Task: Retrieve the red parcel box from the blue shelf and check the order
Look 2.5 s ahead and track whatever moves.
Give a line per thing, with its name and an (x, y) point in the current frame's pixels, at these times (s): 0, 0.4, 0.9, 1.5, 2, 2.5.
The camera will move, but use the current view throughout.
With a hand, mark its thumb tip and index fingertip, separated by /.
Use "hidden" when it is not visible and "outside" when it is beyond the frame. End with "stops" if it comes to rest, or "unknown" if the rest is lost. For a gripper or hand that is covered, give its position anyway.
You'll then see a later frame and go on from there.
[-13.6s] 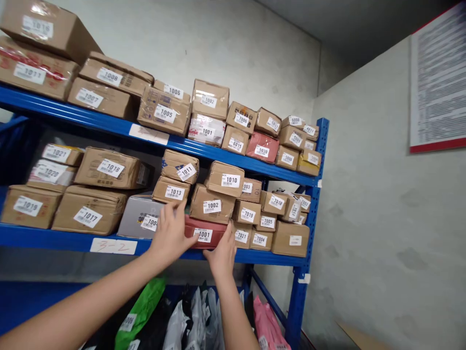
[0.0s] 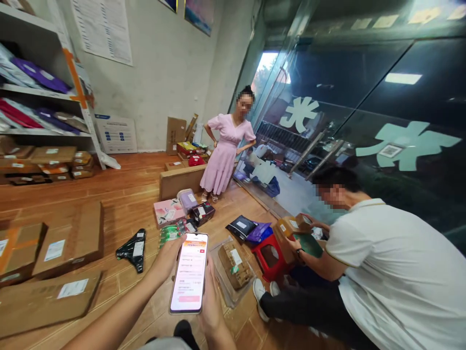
smartphone with lit screen: (189, 273) (189, 252) (189, 242) (184, 243) (186, 245) (185, 247)
left hand: (193, 235)/(190, 250) (190, 218)/(187, 236) (184, 249)/(180, 233) (176, 264)/(168, 234) (182, 268)/(167, 237) (176, 274)/(165, 240)
right hand: (209, 263)/(204, 249) (205, 242)/(197, 232) (203, 228)/(187, 230) (190, 250)/(185, 229) (191, 236)/(185, 229) (197, 227)/(186, 233)

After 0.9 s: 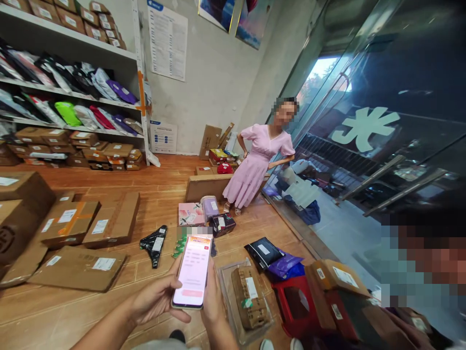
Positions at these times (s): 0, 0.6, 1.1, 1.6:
smartphone with lit screen: (193, 270) (188, 270) (188, 274) (187, 278)
left hand: (184, 283)/(188, 253) (172, 298)/(176, 250) (177, 308)/(174, 254) (169, 312)/(171, 256)
right hand: (211, 259)/(195, 253) (190, 285)/(192, 253) (195, 267)/(192, 254) (203, 260)/(191, 260)

